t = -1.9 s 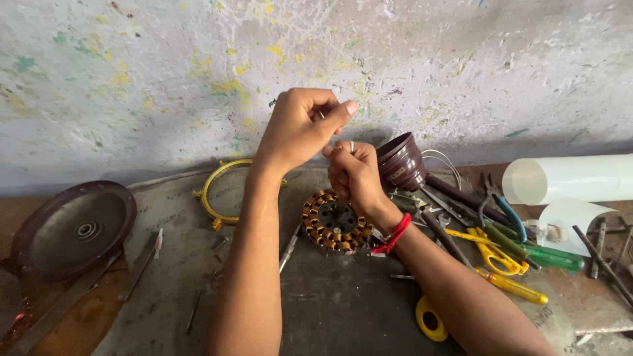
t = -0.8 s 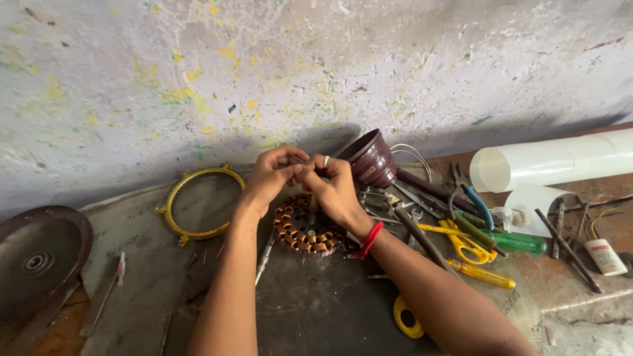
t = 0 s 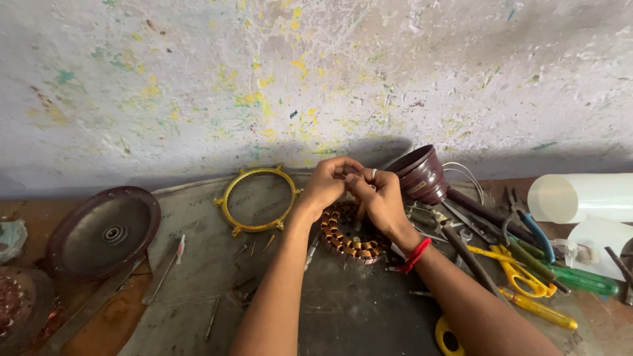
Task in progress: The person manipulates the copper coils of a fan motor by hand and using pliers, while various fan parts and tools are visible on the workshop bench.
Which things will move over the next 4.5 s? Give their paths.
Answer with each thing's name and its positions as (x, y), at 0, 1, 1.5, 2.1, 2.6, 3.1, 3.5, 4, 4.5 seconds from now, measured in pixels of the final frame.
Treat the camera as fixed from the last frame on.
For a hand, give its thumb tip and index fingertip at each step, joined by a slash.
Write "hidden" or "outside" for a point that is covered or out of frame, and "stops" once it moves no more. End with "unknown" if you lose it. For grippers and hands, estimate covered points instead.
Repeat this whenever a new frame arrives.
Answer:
fan motor stator with copper coils and shaft: (355, 231) (358, 232) (358, 229) (356, 231) (350, 219) stops
green-handled pliers: (524, 256) (524, 256) (524, 256) (524, 256) (524, 256) (524, 256) (524, 256) (524, 256) (511, 244)
left hand: (352, 182)/(364, 172) (332, 199)/(345, 185) (346, 227)/(362, 202) (361, 224)/(360, 210) (346, 213)/(336, 190) (334, 202)/(339, 189) (352, 210)/(364, 179) (362, 189)/(369, 185) (360, 188)/(365, 179)
right hand: (352, 177)/(352, 192) (373, 165)/(364, 186) (355, 168)/(359, 192) (362, 169)/(364, 185) (358, 197)/(351, 185) (363, 195)/(351, 181) (441, 183)/(463, 171) (497, 205)/(504, 205) (509, 247)/(501, 222)

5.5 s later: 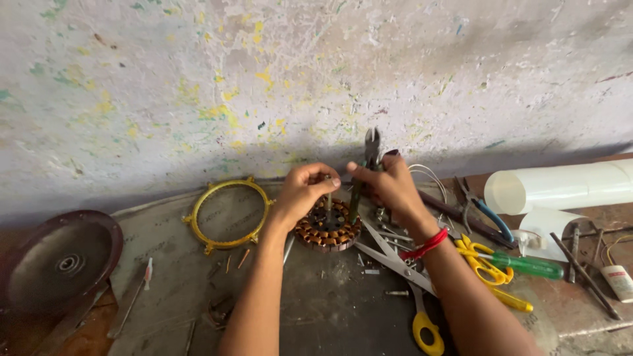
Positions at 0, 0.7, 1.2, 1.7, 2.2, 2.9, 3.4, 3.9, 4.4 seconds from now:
fan motor stator with copper coils and shaft: (327, 223) (333, 221) (322, 208) (323, 196) (325, 201) (330, 200) (330, 206) (331, 203) (332, 198)
green-handled pliers: (370, 168) (355, 165) (367, 150) (365, 162) (354, 172) (347, 189) (339, 172) (379, 171) (387, 174)
left hand: (338, 184)/(339, 182) (342, 180)/(343, 182) (308, 159)/(316, 162) (288, 154)/(295, 156) (336, 184)/(325, 165) (326, 190)/(317, 145) (341, 184)/(332, 184) (336, 194)/(326, 156) (333, 179)/(330, 168)
right hand: (353, 165)/(365, 181) (345, 177)/(345, 166) (359, 167)/(362, 145) (334, 185)/(356, 161) (348, 191)/(355, 156) (351, 198)/(354, 181) (335, 187)/(363, 134) (361, 170)/(407, 135) (374, 171)/(422, 129)

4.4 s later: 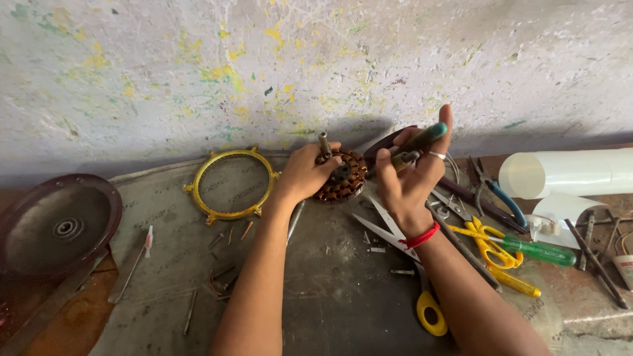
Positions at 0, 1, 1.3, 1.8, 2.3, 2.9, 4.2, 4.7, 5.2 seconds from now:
left hand: (340, 156)/(337, 144) (335, 156)/(320, 156) (338, 169)/(332, 150) (335, 148)/(325, 150) (316, 171)/(318, 148) (315, 171)/(318, 159) (329, 174)/(327, 148) (325, 169)/(334, 146) (328, 174)/(333, 151)
right hand: (386, 148)/(443, 104) (386, 140)/(420, 112) (382, 136)/(412, 119) (381, 137)/(410, 123) (382, 143)/(409, 132) (386, 141)/(408, 133) (385, 142)/(407, 131) (387, 145)/(414, 132) (381, 142)/(403, 132)

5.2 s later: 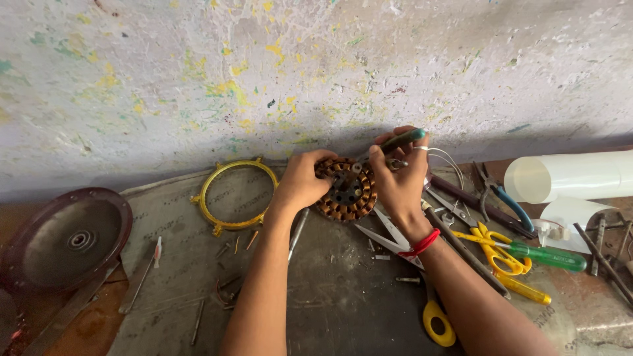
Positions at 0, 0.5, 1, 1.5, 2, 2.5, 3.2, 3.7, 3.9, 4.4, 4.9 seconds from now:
green-handled pliers: (392, 151) (393, 153) (395, 154) (399, 162) (397, 163) (394, 160) (391, 163) (372, 173) (376, 173) (392, 161) (398, 169)
left hand: (330, 179)/(335, 156) (332, 173)/(335, 159) (330, 172)/(343, 153) (324, 175)/(338, 150) (324, 176)/(321, 153) (322, 176)/(328, 156) (329, 167)/(325, 153) (319, 172)/(338, 155) (316, 171)/(339, 150) (346, 182)/(360, 171) (336, 162)/(348, 146)
right hand: (380, 146)/(402, 135) (386, 145)/(400, 136) (390, 148)/(400, 138) (396, 160)/(399, 143) (397, 158)/(401, 143) (384, 151)/(391, 141) (391, 163)/(395, 147) (373, 176)/(371, 161) (375, 174)/(373, 160) (394, 160)/(396, 144) (399, 169)/(399, 150)

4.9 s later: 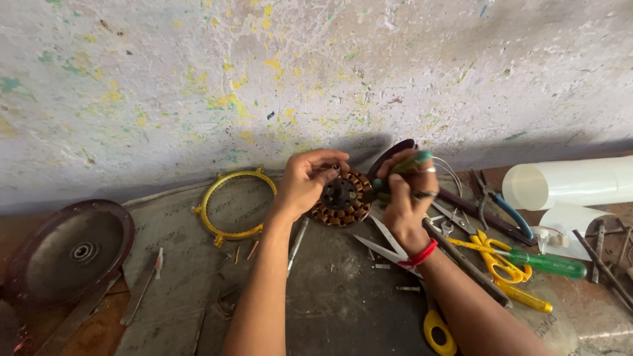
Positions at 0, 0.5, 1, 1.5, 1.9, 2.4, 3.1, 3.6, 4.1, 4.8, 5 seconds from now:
green-handled pliers: (398, 179) (389, 182) (388, 181) (385, 181) (368, 183) (377, 177) (379, 174) (388, 170) (388, 177) (395, 172) (376, 171)
left hand: (336, 173)/(347, 157) (340, 165)/(339, 155) (332, 156)/(331, 147) (331, 152)/(331, 144) (331, 152)/(330, 142) (331, 156)/(332, 146) (335, 156)/(333, 147) (337, 157)/(337, 149) (335, 158)/(336, 147) (329, 149)/(331, 146) (332, 148)/(333, 145)
right hand: (398, 179)/(397, 160) (388, 181)/(384, 166) (387, 172)/(387, 165) (388, 174)/(386, 163) (370, 178)/(370, 169) (381, 169)/(383, 160) (380, 165)/(385, 153) (387, 165)/(392, 154) (377, 167)/(381, 154) (397, 160)/(405, 151) (378, 164)/(385, 154)

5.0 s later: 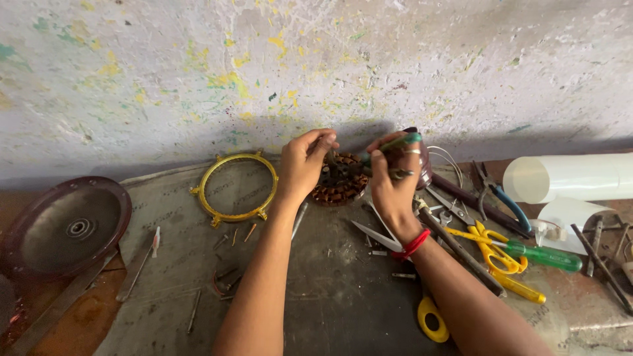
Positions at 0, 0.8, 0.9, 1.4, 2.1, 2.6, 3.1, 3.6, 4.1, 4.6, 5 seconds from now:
green-handled pliers: (378, 159) (375, 166) (387, 165) (383, 168) (377, 170) (394, 167) (384, 168) (381, 167) (387, 164) (383, 167) (387, 170)
left hand: (334, 134)/(335, 131) (333, 137)/(334, 131) (330, 136)/(333, 130) (332, 137)/(333, 129) (337, 137)/(335, 130) (337, 136)/(330, 129) (339, 135)/(327, 129) (332, 138)/(337, 129) (343, 143)/(335, 133) (333, 140)/(343, 131) (338, 139)/(342, 134)
right hand: (380, 152)/(388, 142) (380, 160)/(387, 143) (392, 160)/(401, 144) (391, 161)/(393, 147) (385, 162)/(387, 149) (397, 154)/(399, 145) (393, 160)/(395, 147) (388, 155)/(394, 142) (393, 152)/(399, 140) (390, 154)/(392, 145) (394, 155)/(396, 147)

